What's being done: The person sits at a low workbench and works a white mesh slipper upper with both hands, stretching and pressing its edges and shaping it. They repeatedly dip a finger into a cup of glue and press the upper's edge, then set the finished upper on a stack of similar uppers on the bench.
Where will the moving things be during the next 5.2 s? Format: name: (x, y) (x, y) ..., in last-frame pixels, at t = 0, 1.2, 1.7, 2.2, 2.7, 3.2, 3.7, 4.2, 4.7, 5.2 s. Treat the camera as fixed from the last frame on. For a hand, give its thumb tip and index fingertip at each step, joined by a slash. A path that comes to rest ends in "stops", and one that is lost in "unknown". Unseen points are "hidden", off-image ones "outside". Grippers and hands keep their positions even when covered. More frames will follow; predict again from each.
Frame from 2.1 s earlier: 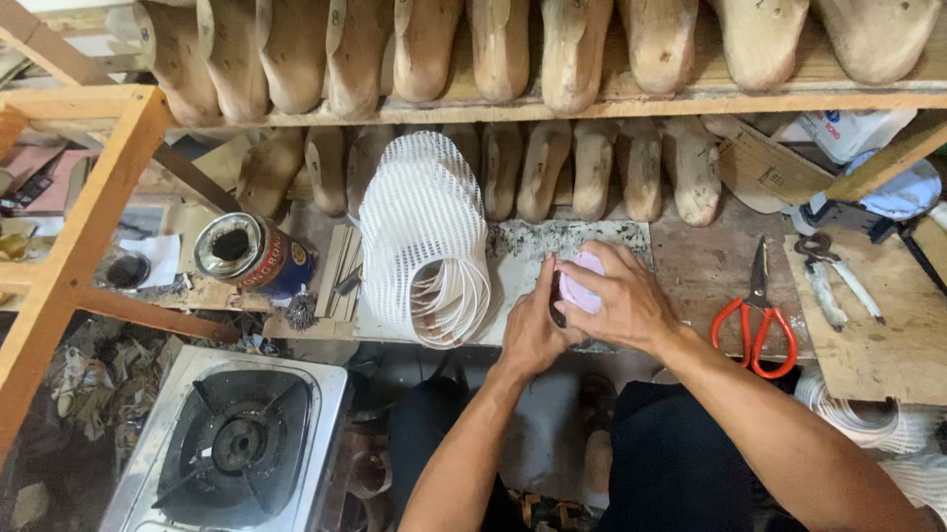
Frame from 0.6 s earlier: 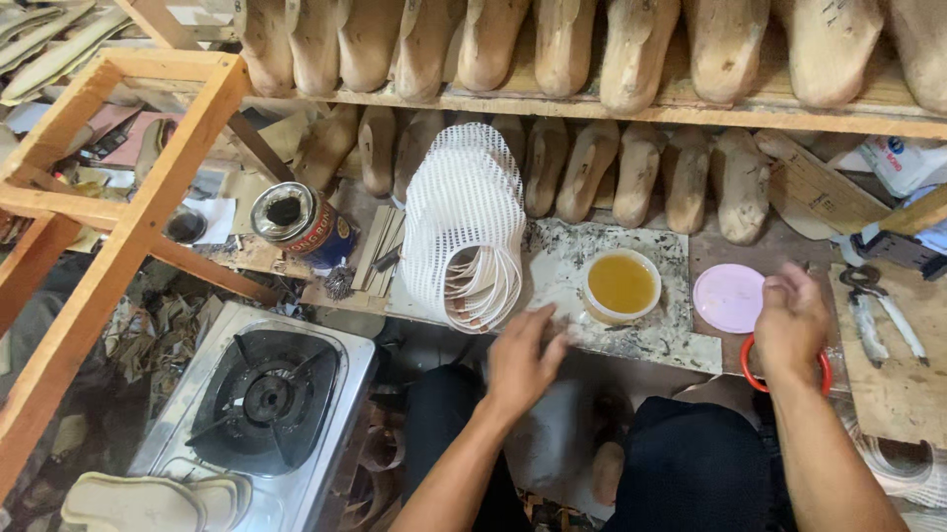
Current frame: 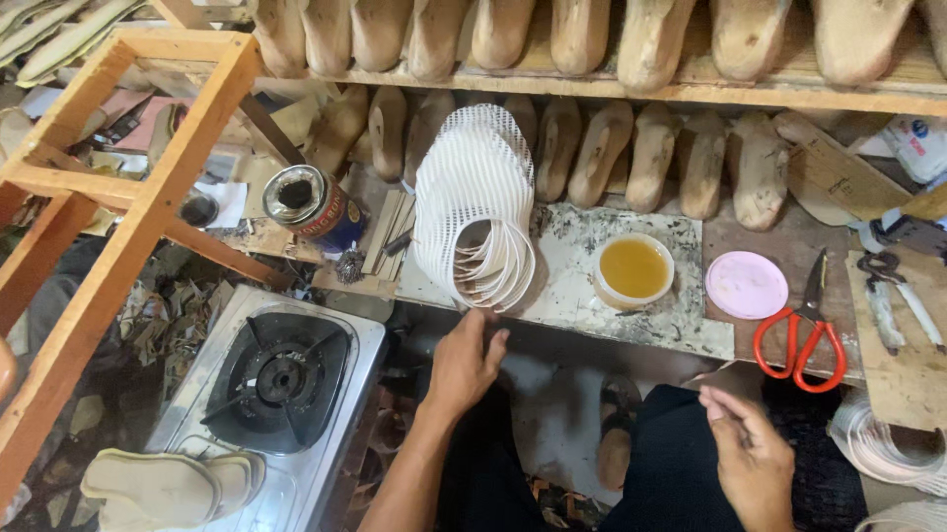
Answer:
white mesh slipper upper with brown tab: (473, 204) (503, 478) (503, 458) (443, 428) (475, 389) (496, 400) (519, 432) (522, 422) (529, 414) (450, 432)
left hand: (506, 332)/(493, 314) (556, 429)/(554, 412) (549, 385)/(562, 391) (525, 398)/(536, 398) (521, 372)/(529, 370) (524, 365)/(532, 359) (535, 373)/(543, 335) (532, 363)/(537, 312) (513, 348)/(525, 337) (501, 350)/(513, 344)
right hand: (711, 403)/(707, 383) (609, 413)/(601, 396) (613, 368)/(614, 351) (600, 325)/(623, 282) (614, 318)/(625, 284) (567, 401)/(540, 378) (593, 396)/(565, 380) (592, 382)/(567, 378) (574, 385)/(552, 387) (603, 328)/(620, 284)

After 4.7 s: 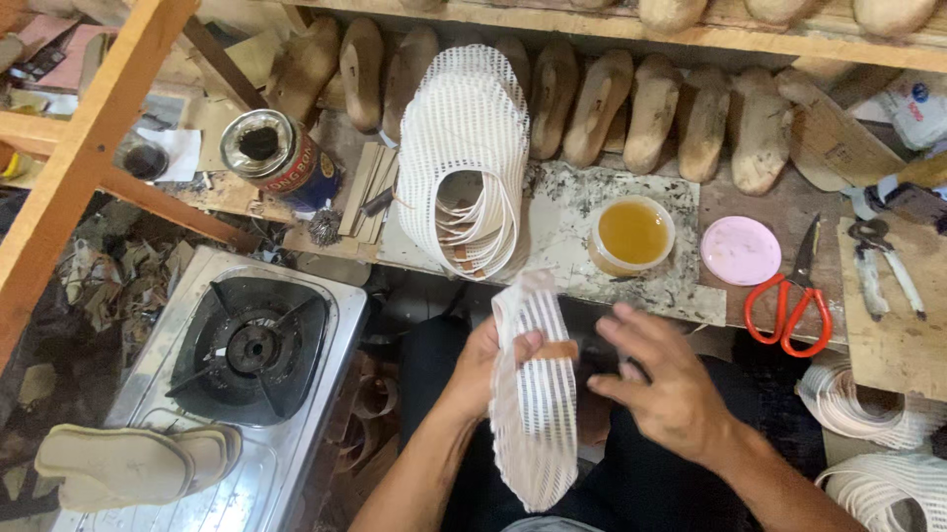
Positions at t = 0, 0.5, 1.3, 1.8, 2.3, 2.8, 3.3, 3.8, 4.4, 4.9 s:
white mesh slipper upper with brown tab: (533, 393) (456, 432) (565, 413) (559, 400) (512, 410) (512, 415) (553, 418) (533, 414) (540, 426) (524, 414)
left hand: (539, 330)/(550, 316) (527, 334)/(538, 325) (583, 347)/(603, 332) (559, 337)/(579, 322) (512, 316)/(532, 306) (531, 322)/(541, 321) (577, 338)/(593, 333) (556, 322)/(571, 317) (572, 364)/(587, 372) (547, 348)/(569, 350)
right hand: (614, 375)/(590, 379) (641, 305)/(663, 254) (630, 376)/(610, 352) (628, 405)/(601, 390) (654, 305)/(667, 268) (657, 317)/(670, 319) (639, 355)/(615, 334) (635, 384)/(612, 376) (656, 290)/(681, 239) (629, 383)/(612, 354)

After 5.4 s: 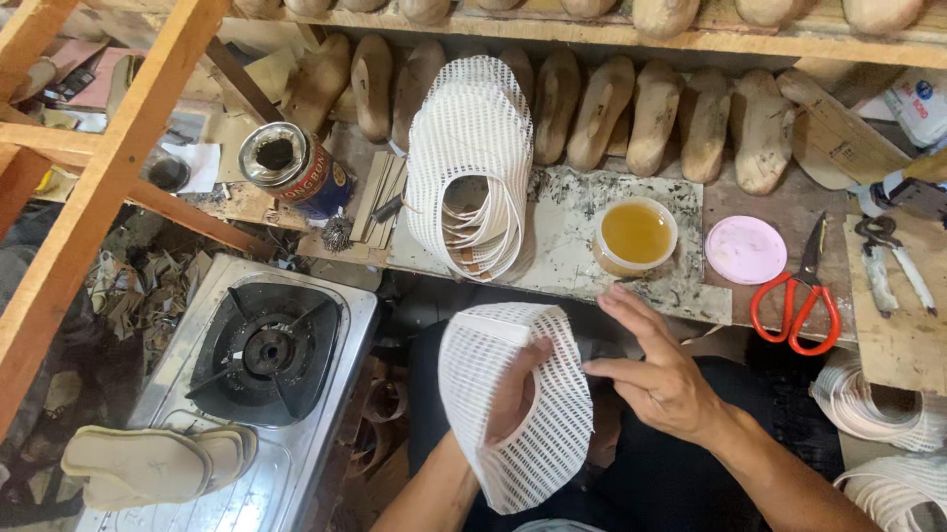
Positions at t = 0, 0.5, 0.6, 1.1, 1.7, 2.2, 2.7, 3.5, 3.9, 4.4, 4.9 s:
white mesh slipper upper with brown tab: (516, 405) (515, 405) (522, 399) (500, 413) (523, 407) (518, 401) (516, 414) (523, 403) (498, 396) (534, 411) (518, 391)
left hand: (545, 345)/(564, 338) (525, 335)/(553, 337) (546, 351)/(572, 358) (513, 363)/(534, 369) (556, 361)/(578, 371) (543, 349)/(568, 359) (550, 367)/(574, 379) (551, 383)/(571, 393) (524, 378)/(548, 378) (561, 394)/(588, 391) (543, 370)/(572, 373)
right hand: (615, 373)/(582, 363) (589, 392)/(580, 343) (592, 379)/(586, 322) (637, 282)/(647, 248) (617, 363)/(577, 347) (618, 381)/(583, 364) (599, 376)/(577, 370) (620, 286)/(639, 236) (620, 370)/(605, 355) (623, 401)/(596, 390) (623, 399)/(610, 393)

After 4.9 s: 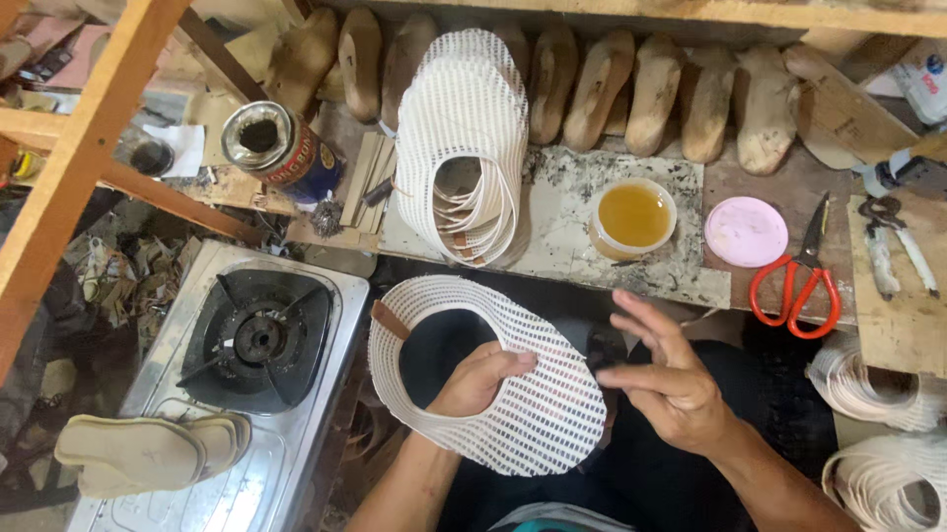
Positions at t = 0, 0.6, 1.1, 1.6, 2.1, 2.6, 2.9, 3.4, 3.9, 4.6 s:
white mesh slipper upper with brown tab: (500, 381) (476, 378) (474, 401) (485, 372) (489, 387) (467, 408) (479, 397) (518, 385) (531, 389) (537, 388)
left hand: (527, 359)/(558, 361) (507, 340)/(541, 342) (520, 378)/(542, 359) (523, 351)/(553, 336) (532, 365)/(557, 349) (481, 334)/(491, 316) (479, 342)/(501, 336) (532, 346)/(546, 319) (543, 351)/(557, 325) (543, 343)/(568, 359)
right hand: (611, 388)/(597, 382) (609, 382)/(605, 348) (633, 274)/(650, 257) (605, 344)/(579, 319) (619, 346)/(590, 322) (627, 308)/(623, 280) (620, 280)/(644, 238) (608, 332)/(593, 299) (628, 316)/(596, 286) (616, 298)/(626, 259)

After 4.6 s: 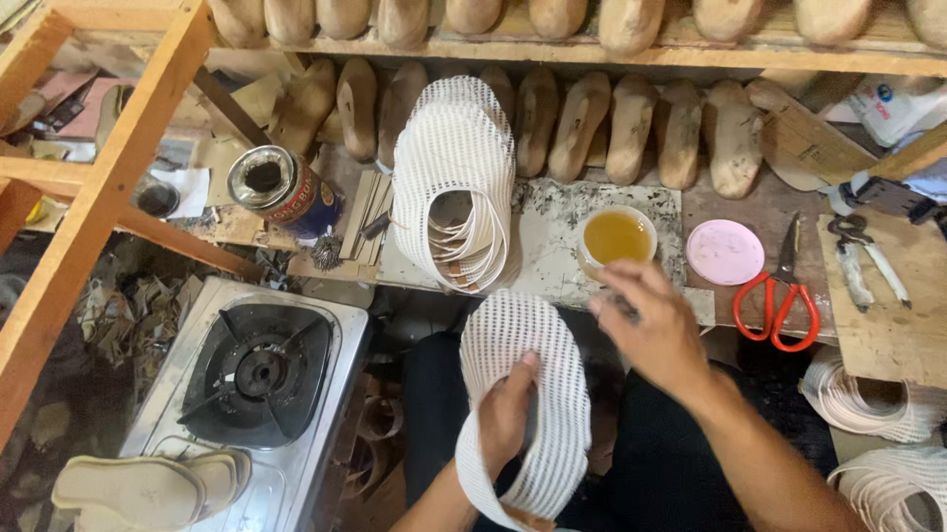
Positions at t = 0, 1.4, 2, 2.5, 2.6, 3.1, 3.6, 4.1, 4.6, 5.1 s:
white mesh slipper upper with brown tab: (525, 402) (517, 396) (506, 399) (506, 422) (501, 424) (512, 404) (538, 406) (527, 393) (488, 378) (490, 391)
left hand: (528, 357)/(554, 373) (532, 367)/(558, 356) (510, 358)/(536, 354) (542, 389)/(561, 406) (532, 390)/(551, 406) (542, 366)/(558, 370) (567, 369)/(581, 376) (550, 346)/(562, 347) (537, 380)/(548, 385) (515, 362)/(526, 367)
right hand: (597, 312)/(604, 275) (597, 368)/(576, 352) (587, 390)/(573, 363) (602, 292)/(619, 251) (604, 300)/(617, 262) (590, 399)/(566, 373) (625, 382)/(596, 370) (610, 383)/(584, 373) (604, 314)/(610, 278) (608, 315)/(612, 305)

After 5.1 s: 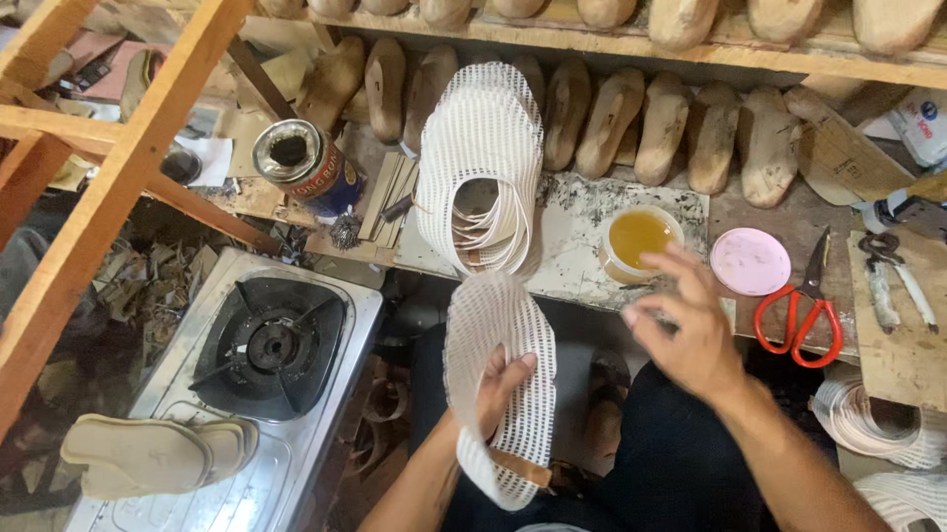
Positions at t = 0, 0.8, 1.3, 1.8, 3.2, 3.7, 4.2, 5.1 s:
white mesh slipper upper with brown tab: (503, 384) (522, 357) (561, 386) (528, 388) (546, 369) (525, 383) (518, 365) (502, 370)
left hand: (530, 358)/(540, 363) (568, 359)/(584, 366) (565, 357)/(566, 357) (537, 371)/(548, 378) (565, 351)/(574, 340) (543, 358)/(552, 351) (557, 346)/(570, 336) (544, 365)/(551, 365)
right hand: (629, 318)/(635, 308) (621, 379)/(599, 360) (589, 397)/(624, 319) (621, 289)/(641, 248) (624, 375)/(617, 342) (637, 288)/(650, 274) (607, 402)/(578, 376) (654, 311)/(662, 275)

